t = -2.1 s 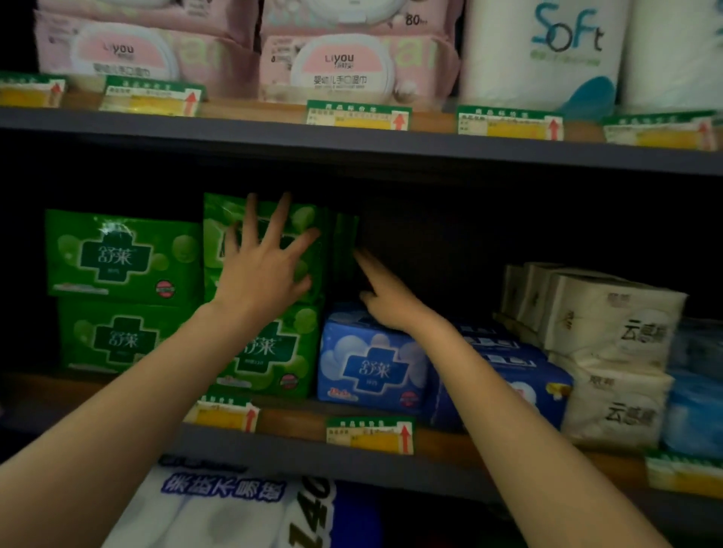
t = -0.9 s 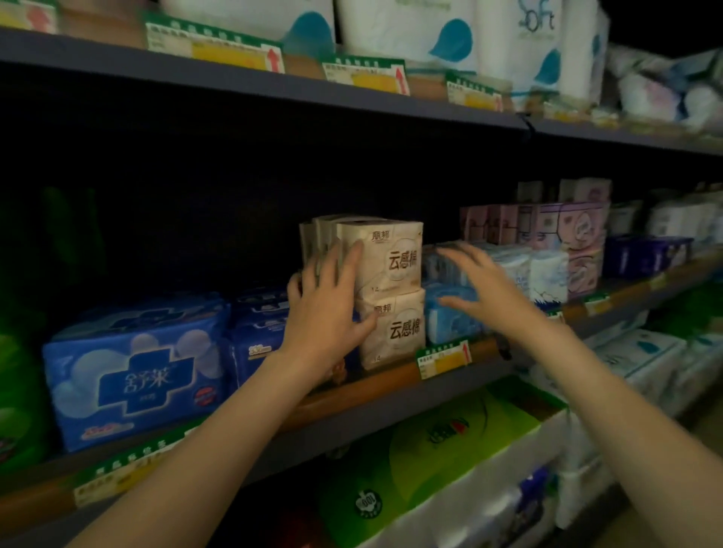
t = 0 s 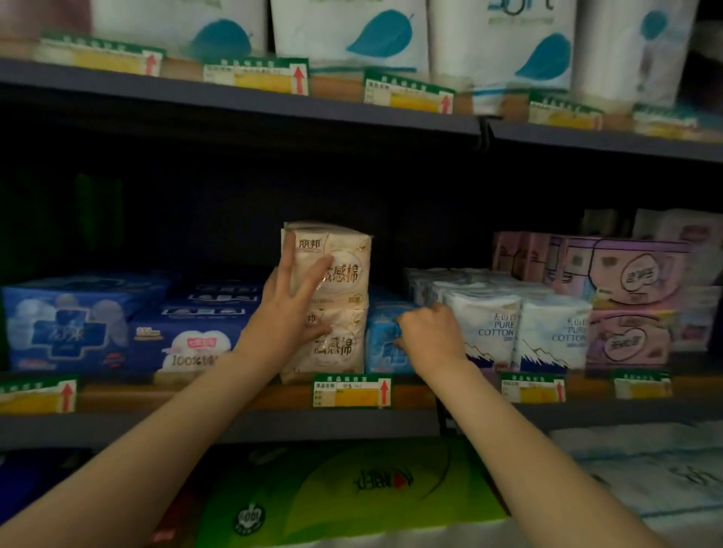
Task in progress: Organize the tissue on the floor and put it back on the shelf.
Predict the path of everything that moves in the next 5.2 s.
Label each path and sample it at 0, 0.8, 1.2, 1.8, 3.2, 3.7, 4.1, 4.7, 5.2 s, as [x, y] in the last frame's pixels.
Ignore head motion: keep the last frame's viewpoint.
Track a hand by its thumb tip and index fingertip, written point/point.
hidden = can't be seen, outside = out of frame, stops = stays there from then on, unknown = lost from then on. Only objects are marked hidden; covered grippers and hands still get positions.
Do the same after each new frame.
white Pure Cotton pack with pink trim: hidden hidden hidden hidden hidden [523, 263] [520, 238] [520, 263] hidden
left hand: [332, 325]/[330, 249] [418, 345]/[411, 307] [437, 320]/[447, 277] [462, 342]/[463, 283] [503, 346]/[517, 293] [524, 329]/[515, 293] [521, 258]/[486, 231] [507, 257]/[502, 233] [503, 314]/[482, 289]
right hand: [401, 327]/[402, 320] [476, 350]/[480, 285] [460, 355]/[451, 281] [517, 344]/[529, 289] [511, 297]/[490, 282] [543, 232]/[534, 222] [579, 231]/[583, 226] [556, 259]/[541, 217] [510, 286]/[498, 292]

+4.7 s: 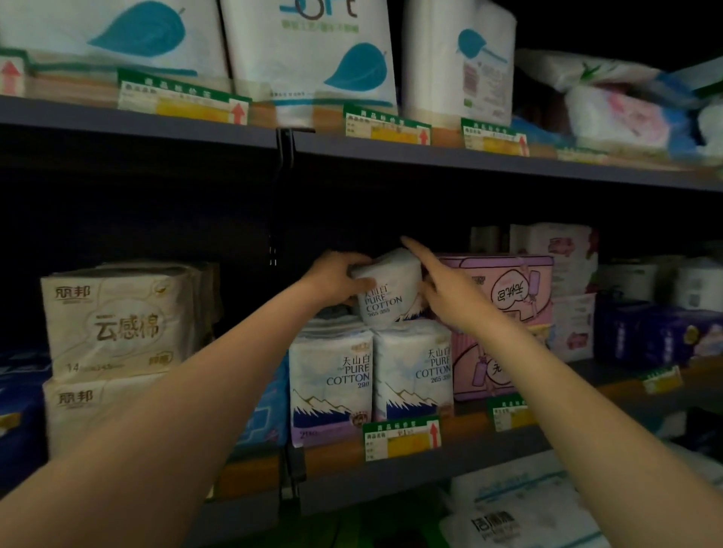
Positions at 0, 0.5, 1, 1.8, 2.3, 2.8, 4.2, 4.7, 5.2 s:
pink pack with heart logo: [506, 289] [506, 289] [506, 289] [506, 289] [510, 286] [503, 293] [523, 286] [513, 288] [506, 288]
left hand: [373, 284]/[372, 258] [360, 353]/[350, 322] [353, 384]/[349, 316] [467, 353]/[490, 308] [483, 318]/[496, 281] [509, 292]/[473, 260] [480, 339]/[479, 263] [489, 346]/[455, 304] [451, 368]/[452, 306]
right hand: [422, 282]/[404, 238] [379, 316]/[375, 322] [378, 374]/[375, 316] [555, 381]/[556, 324] [535, 322]/[551, 304] [525, 317]/[524, 304] [515, 336]/[547, 257] [517, 352]/[525, 276] [528, 346]/[508, 289]

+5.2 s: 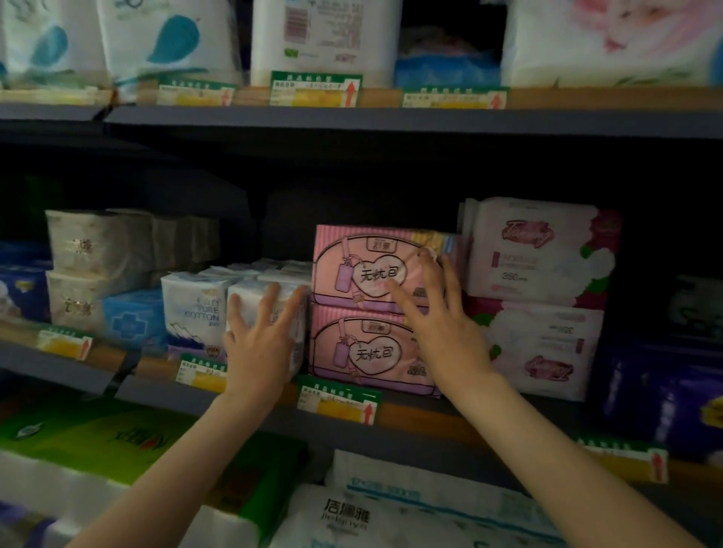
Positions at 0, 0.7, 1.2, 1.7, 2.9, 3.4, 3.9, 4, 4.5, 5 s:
pink pack with heart logo: [382, 270] [398, 273] stops
white and magenta 350mm pad pack: [535, 349] [535, 349] [535, 349] [535, 349] [535, 349] [535, 349] [535, 349] [535, 349] [535, 349] [541, 366]
left hand: [295, 338]/[298, 276] [429, 325]/[449, 262] [460, 341]/[474, 274] [506, 336]/[508, 280] [530, 307]/[512, 242] [507, 305]/[475, 275] [525, 319]/[497, 265] [508, 316]/[491, 266] [503, 322]/[473, 262] [506, 333]/[483, 267]
right hand: [426, 348]/[388, 272] [531, 302]/[575, 230] [556, 286]/[609, 242] [594, 292]/[603, 306] [590, 293]/[618, 254] [551, 290]/[568, 266] [586, 284]/[617, 259] [582, 280]/[609, 258] [573, 280]/[581, 282] [583, 293]/[610, 283]

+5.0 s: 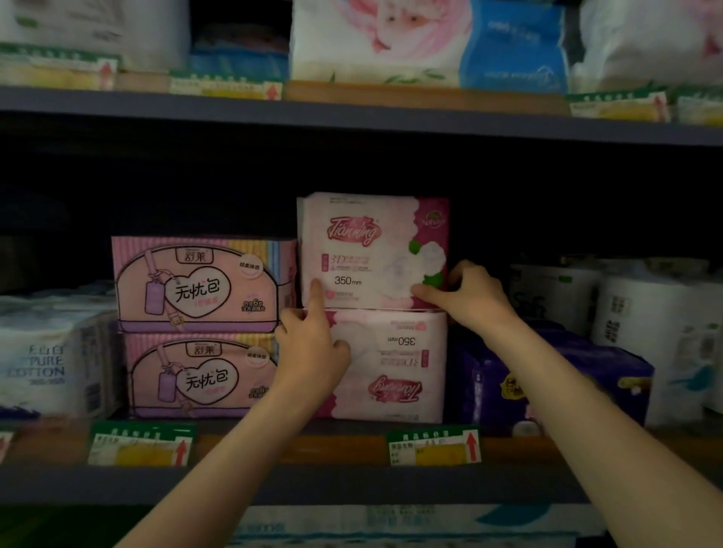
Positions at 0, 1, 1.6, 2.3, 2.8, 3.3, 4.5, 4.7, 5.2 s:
white and magenta 350mm pad pack: [375, 252] [438, 236] [448, 232] [532, 295] [545, 292] [551, 267] [378, 251] [382, 250] [374, 249]
white and magenta 350mm pad pack: [382, 365] [377, 366] [379, 362] [378, 366] [394, 285] [387, 303] [371, 357] [363, 357] [361, 344]
left hand: [341, 336]/[316, 270] [393, 362]/[368, 291] [382, 360]/[373, 313] [416, 358]/[412, 298] [393, 280]/[380, 229] [301, 305]/[266, 258] [299, 382]/[326, 321] [287, 386]/[319, 312] [320, 349]/[335, 288]
right hand: [410, 288]/[439, 276] [451, 267]/[523, 185] [471, 277]/[538, 187] [529, 303]/[624, 253] [543, 291]/[611, 253] [431, 338]/[403, 235] [408, 243]/[447, 200] [392, 329]/[400, 238] [407, 289]/[409, 246]

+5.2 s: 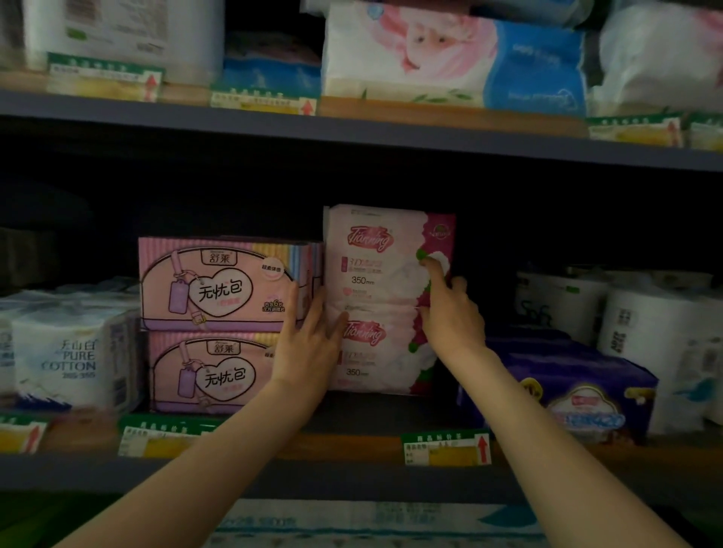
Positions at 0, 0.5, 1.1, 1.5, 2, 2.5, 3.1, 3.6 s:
pink pack with heart logo: [219, 286] [219, 286] [235, 284] [226, 284] stops
left hand: [336, 351]/[352, 292] [341, 352]/[358, 292] [232, 349]/[220, 251] [228, 347]/[204, 255] [201, 377]/[205, 302] [457, 366]/[450, 309] [489, 375]/[476, 339] [292, 386]/[299, 348]
right hand: [422, 295]/[425, 253] [432, 298]/[436, 256] [257, 326]/[314, 247] [266, 318]/[303, 251] [266, 333]/[309, 271] [515, 356]/[505, 314] [546, 386]/[527, 339] [356, 370]/[348, 324]

